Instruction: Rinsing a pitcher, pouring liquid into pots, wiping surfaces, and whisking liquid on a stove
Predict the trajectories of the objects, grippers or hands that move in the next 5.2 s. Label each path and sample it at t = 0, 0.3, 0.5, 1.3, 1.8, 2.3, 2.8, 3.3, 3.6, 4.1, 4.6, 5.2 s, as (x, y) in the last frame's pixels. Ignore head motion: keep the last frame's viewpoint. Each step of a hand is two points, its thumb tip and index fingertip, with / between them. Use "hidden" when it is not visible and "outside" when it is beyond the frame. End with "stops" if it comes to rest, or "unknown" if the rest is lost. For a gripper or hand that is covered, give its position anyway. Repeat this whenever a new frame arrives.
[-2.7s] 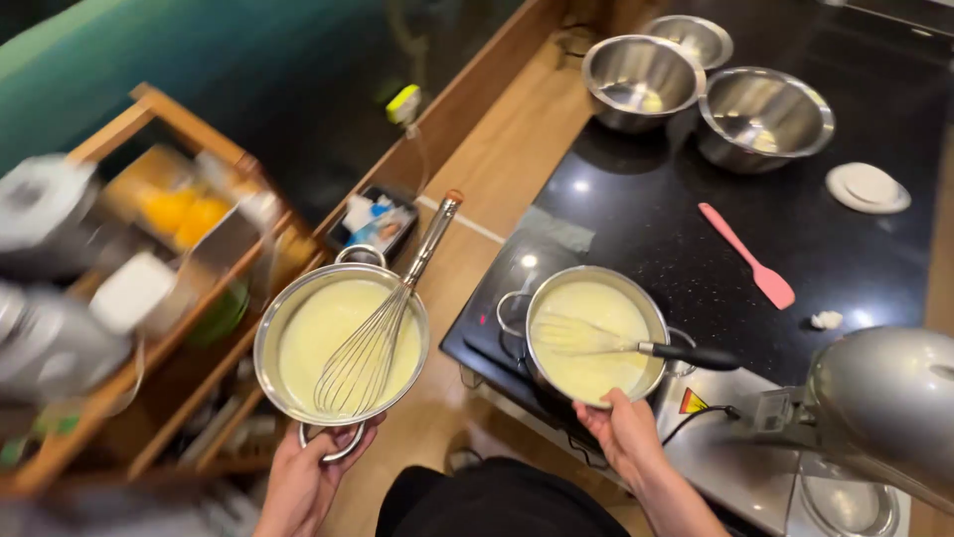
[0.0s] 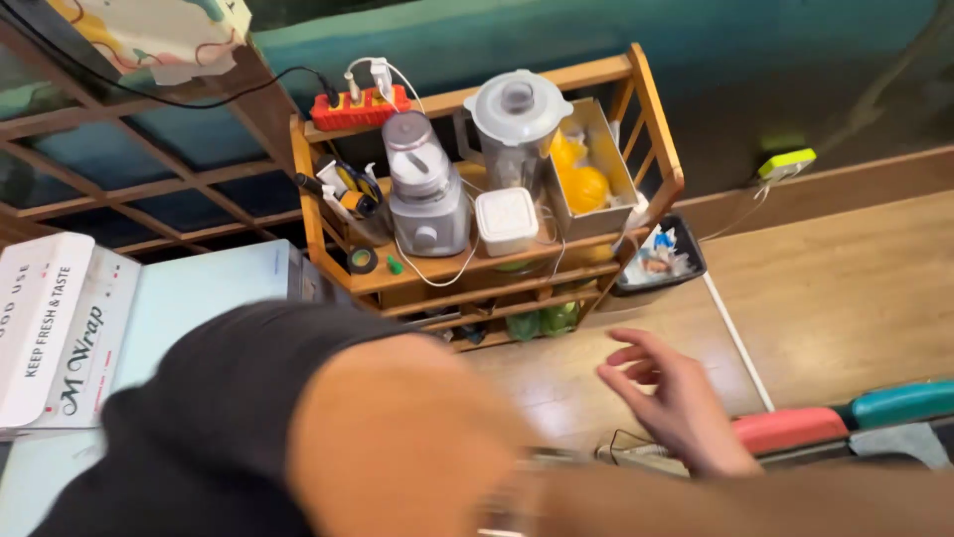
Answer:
white paper tissue: (176, 72) (176, 72) (176, 72) (286, 294) (424, 413) (391, 506) (394, 461) (401, 436) (409, 521) (408, 425) (397, 478) (455, 467)
left hand: outside/(515, 526) (347, 271)/(399, 214) (180, 102)/(191, 99) (286, 334)/(293, 333) (344, 457)/(335, 452) outside outside outside outside outside outside outside
right hand: (597, 373)/(602, 338) (472, 352)/(483, 316) (421, 352)/(430, 326) (372, 346)/(394, 318) (423, 415)/(427, 415) (398, 493)/(386, 487) (396, 452)/(386, 458) (416, 429)/(406, 427) (411, 488)/(397, 478) (421, 441)/(401, 432) (410, 475)/(393, 478) (451, 460)/(443, 470)

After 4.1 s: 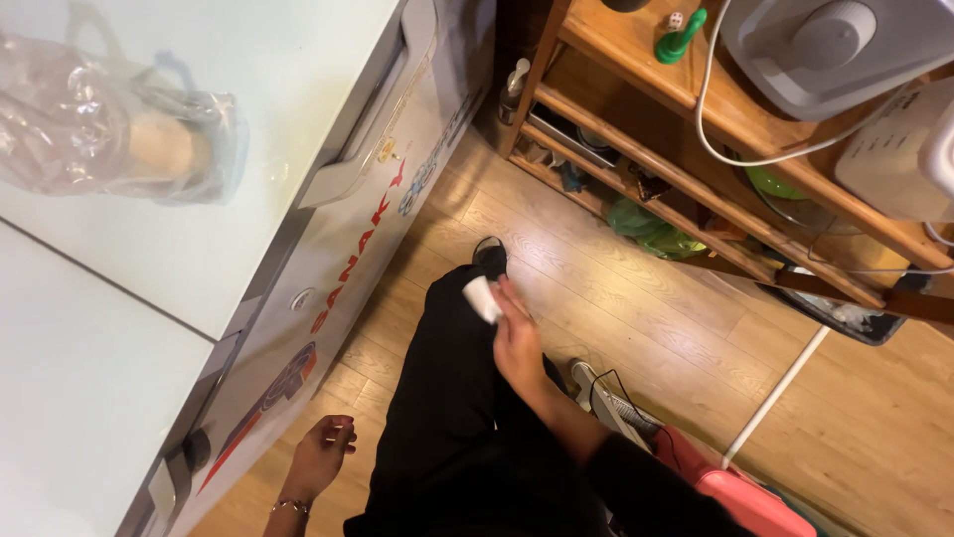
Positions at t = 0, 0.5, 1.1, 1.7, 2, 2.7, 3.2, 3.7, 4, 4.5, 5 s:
white paper tissue: (481, 298) (427, 357) (518, 433) (562, 404) (433, 465) (536, 289) (526, 353) (658, 440) (690, 472) (660, 444) outside
left hand: (352, 423)/(355, 425) (359, 411)/(363, 414) (366, 400)/(368, 402) (349, 407)/(346, 410) (340, 388)/(341, 388) (319, 505)/(325, 511) (368, 493)/(370, 492) (486, 431)/(465, 447) (472, 457)/(473, 459) (388, 412)/(382, 421) (371, 465)/(368, 471)
right hand: (485, 338)/(469, 307) (448, 378)/(423, 359) (526, 440)/(499, 426) (585, 424)/(562, 393) (482, 471)/(461, 418) (557, 305)/(540, 286) (550, 371)/(523, 345) (669, 449)/(637, 439) (731, 487)/(692, 471) (674, 452)/(657, 434) (594, 535)/(551, 536)

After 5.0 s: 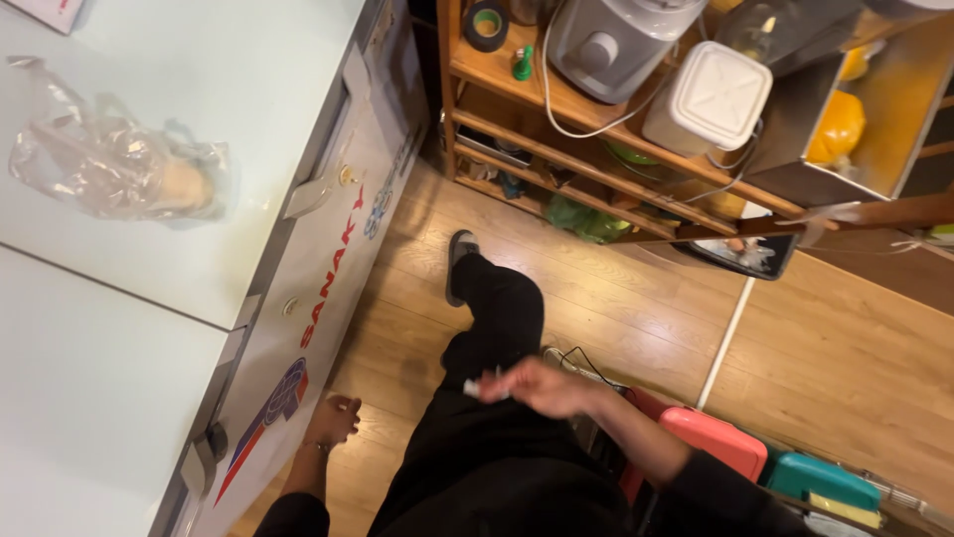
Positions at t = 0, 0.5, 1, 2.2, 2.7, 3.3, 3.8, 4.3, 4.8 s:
white paper tissue: (475, 388) (530, 267) (457, 349) (477, 269) (356, 275) (448, 291) (669, 284) (905, 300) hidden
left hand: (360, 397)/(359, 407) (371, 358)/(372, 364) (373, 378)/(368, 386) (453, 271)/(448, 245) (348, 260)/(361, 262) (427, 270)/(458, 286) (524, 218)/(572, 237) (570, 213)/(589, 240) outside
right hand: (510, 378)/(483, 385) (538, 282)/(525, 269) (478, 326)/(456, 340) (496, 270)/(490, 253) (422, 323)/(423, 309) (447, 310)/(456, 281) (673, 278)/(645, 295) outside/(901, 305) (726, 283)/(693, 274)

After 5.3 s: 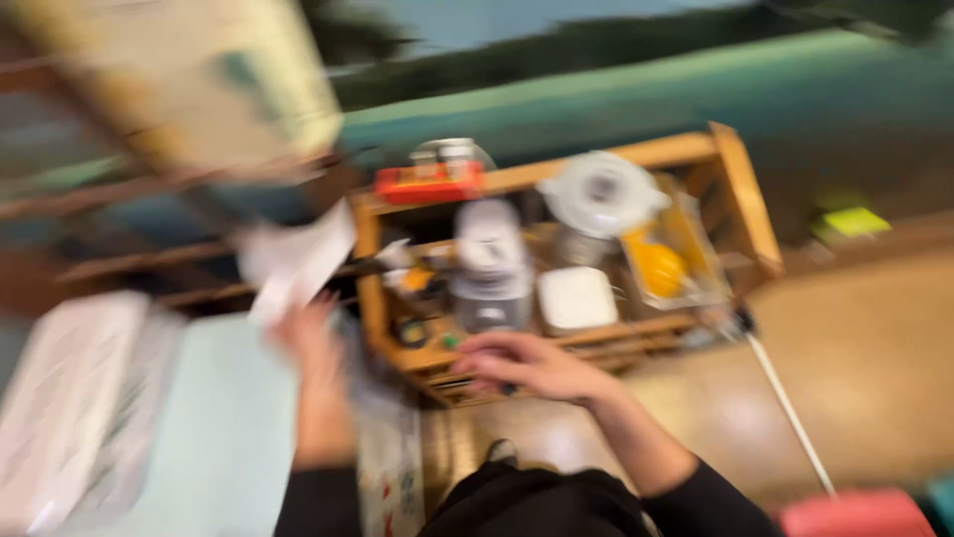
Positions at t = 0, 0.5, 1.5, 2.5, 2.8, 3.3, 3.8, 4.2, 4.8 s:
white paper tissue: (295, 261) (764, 403) outside outside outside outside outside outside outside
left hand: (294, 302)/(299, 301) (682, 371)/(691, 358) outside outside outside outside outside outside outside
right hand: (480, 368)/(456, 355) (715, 355)/(640, 364) outside outside outside outside outside outside outside

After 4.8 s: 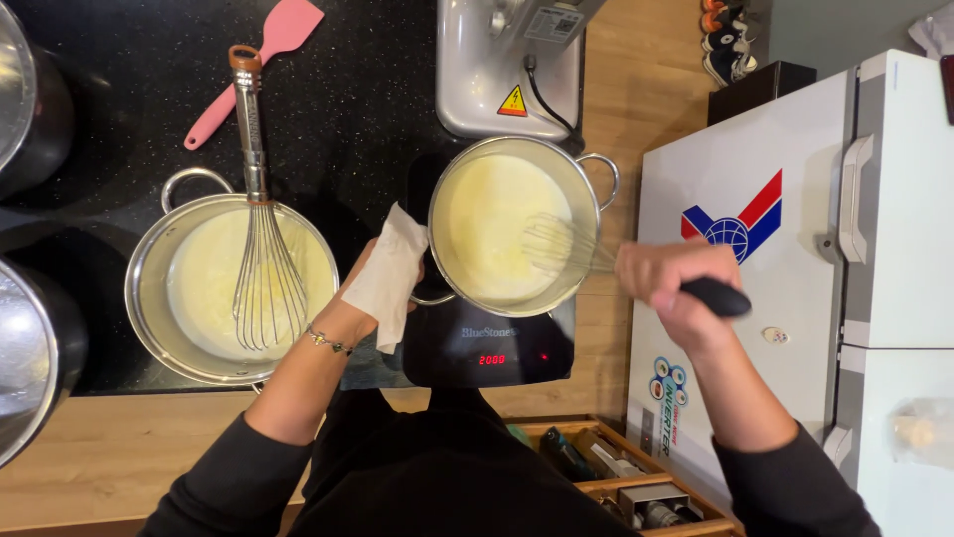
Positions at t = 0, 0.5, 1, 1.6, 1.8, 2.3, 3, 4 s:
black-handled whisk: (611, 263) (620, 207) (574, 238) stops
white paper tissue: (388, 276) (357, 291) (497, 354) (572, 299) (566, 299) (495, 321) (464, 234) (553, 358)
left hand: (413, 232)/(419, 250) (364, 261)/(366, 245) (499, 321)/(494, 300) (572, 292)/(564, 288) (561, 292)/(551, 295) (498, 317)/(485, 319) (489, 203)/(485, 200) (530, 360)/(531, 359)
right hand: (646, 305)/(665, 322) (690, 175)/(668, 199) (588, 324)/(614, 305) (592, 264)/(595, 259) (564, 228)/(572, 228) (562, 223)/(571, 224) (582, 250)/(593, 248) (551, 362)/(553, 341)

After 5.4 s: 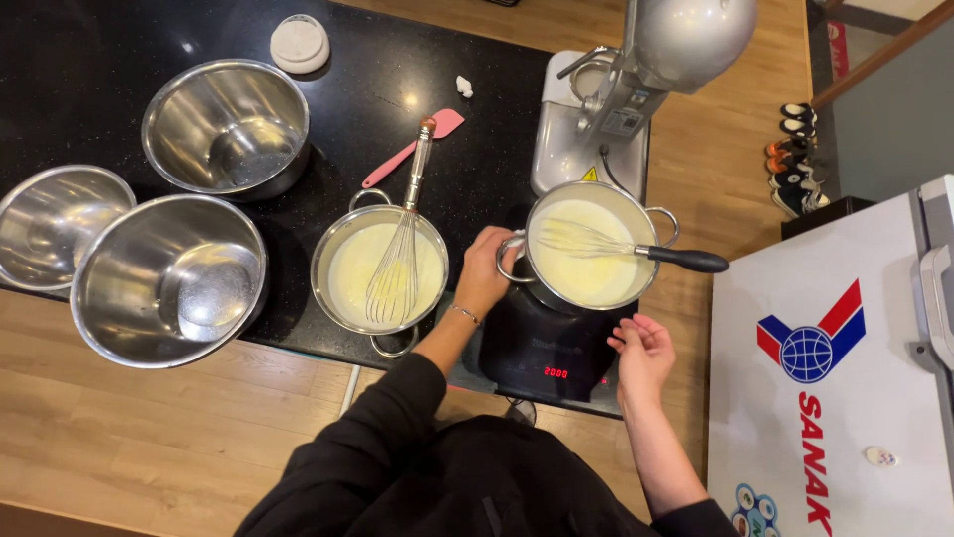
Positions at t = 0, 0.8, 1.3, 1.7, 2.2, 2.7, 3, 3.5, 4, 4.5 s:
smaller steel pot with two handles: (590, 248) (590, 248) (590, 248) (590, 248) (590, 248) (586, 245) (589, 235) (586, 215) stops
black-handled whisk: (630, 249) (630, 249) (630, 249) (630, 249) (635, 249) (655, 266) (632, 205) (614, 144) (618, 149) (589, 167)
white paper tissue: (519, 239) (500, 279) (485, 257) (498, 271) (503, 289) (491, 266) (497, 280) (504, 267) stops
left hand: (517, 245)/(516, 242) (503, 290)/(501, 279) (487, 253)/(483, 253) (505, 273)/(498, 274) (504, 291)/(502, 286) (478, 258)/(487, 263) (488, 269)/(499, 269) (490, 251)/(511, 260) stops
right hand: (626, 325)/(636, 318) (623, 346)/(630, 341) (631, 345)/(637, 342) (642, 352)/(649, 350) (681, 257)/(693, 257) (679, 226)/(688, 263) (680, 204)/(687, 241) (653, 177)/(672, 205) (653, 223)/(697, 233) (605, 227)/(638, 253)

